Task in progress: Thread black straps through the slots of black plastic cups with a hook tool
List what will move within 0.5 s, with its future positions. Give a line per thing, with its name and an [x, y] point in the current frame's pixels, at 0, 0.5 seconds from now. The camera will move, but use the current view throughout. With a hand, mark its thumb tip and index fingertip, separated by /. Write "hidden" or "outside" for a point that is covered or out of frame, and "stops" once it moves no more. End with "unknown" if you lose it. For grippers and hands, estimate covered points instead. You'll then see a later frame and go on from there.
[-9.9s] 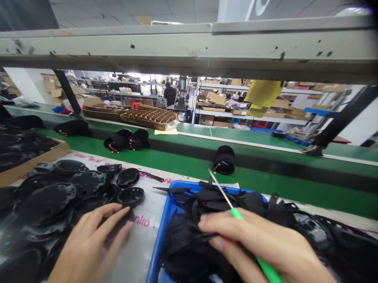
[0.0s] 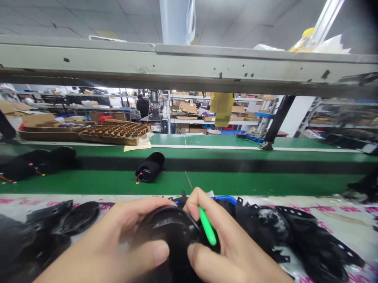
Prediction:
green-handled hook tool: [200, 211] [307, 162]
round black plastic cup: [172, 244] [253, 155]
left hand: [163, 234]/[159, 203] [154, 174]/[146, 160]
right hand: [194, 251]/[195, 229] [273, 168]/[293, 162]

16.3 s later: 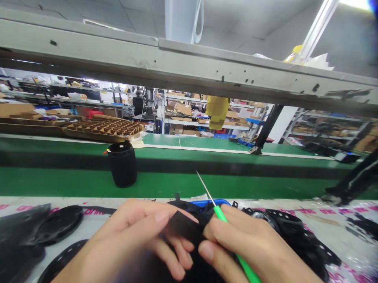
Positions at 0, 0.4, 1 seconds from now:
green-handled hook tool: [218, 211] [249, 195] [256, 248]
black fabric strap: [184, 228] [192, 225] outside
left hand: [186, 215]/[200, 229] [189, 222]/[197, 231] outside
right hand: [203, 242]/[203, 259] [209, 232]/[207, 203] outside

